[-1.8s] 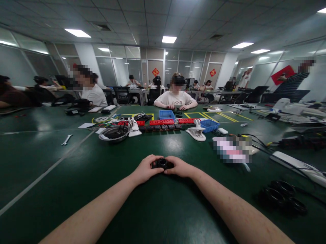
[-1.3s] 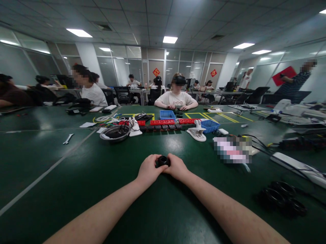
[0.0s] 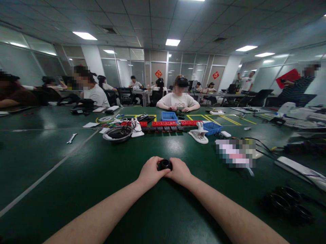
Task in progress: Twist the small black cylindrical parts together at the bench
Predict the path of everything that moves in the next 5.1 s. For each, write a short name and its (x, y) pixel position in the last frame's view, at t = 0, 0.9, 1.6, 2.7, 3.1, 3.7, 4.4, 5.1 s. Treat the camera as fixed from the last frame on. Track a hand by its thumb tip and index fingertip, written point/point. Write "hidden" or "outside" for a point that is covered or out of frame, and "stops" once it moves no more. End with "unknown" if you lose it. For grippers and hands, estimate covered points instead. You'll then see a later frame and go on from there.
small black threaded ring: hidden (158, 167) hidden hidden (156, 166) (158, 167) (140, 167) (44, 192)
left hand: (167, 170)/(164, 162) (166, 171)/(168, 162) (166, 169)/(163, 161) (167, 168)/(163, 161) (165, 170)/(163, 162) (166, 173)/(162, 168) (143, 172)/(141, 163) (50, 194)/(43, 187)
right hand: (164, 173)/(169, 167) (169, 175)/(166, 169) (164, 171)/(167, 163) (164, 171)/(169, 165) (165, 180)/(167, 166) (163, 168)/(163, 157) (169, 168)/(169, 156) (168, 169)/(168, 159)

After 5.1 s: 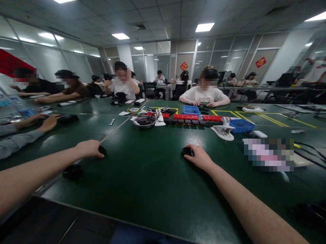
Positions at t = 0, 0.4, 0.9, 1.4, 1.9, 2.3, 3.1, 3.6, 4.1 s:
small black threaded ring: (102, 150) (98, 156) (86, 175) (81, 172) (81, 172) (81, 172) (81, 172) (81, 172) hidden
black cylindrical fitting: (187, 152) (187, 152) (187, 152) (179, 159) (177, 160) (144, 157) (65, 172) (78, 171) (85, 173)
small black threaded cap: (192, 154) (191, 153) (191, 154) (185, 160) (194, 148) (191, 151) (189, 153) stops
left hand: (104, 154)/(100, 149) (101, 160)/(96, 155) (88, 182)/(94, 170) (133, 177)/(139, 156) (177, 167)/(181, 156) (145, 164)/(150, 154) (70, 172)/(70, 162) (87, 175)/(86, 161) (90, 177)/(90, 165)
right hand: (186, 155)/(186, 148) (186, 155)/(186, 148) (185, 155)/(186, 147) (179, 165)/(176, 153) (189, 148)/(189, 143) (185, 152)/(185, 146) (184, 153)/(183, 152) stops

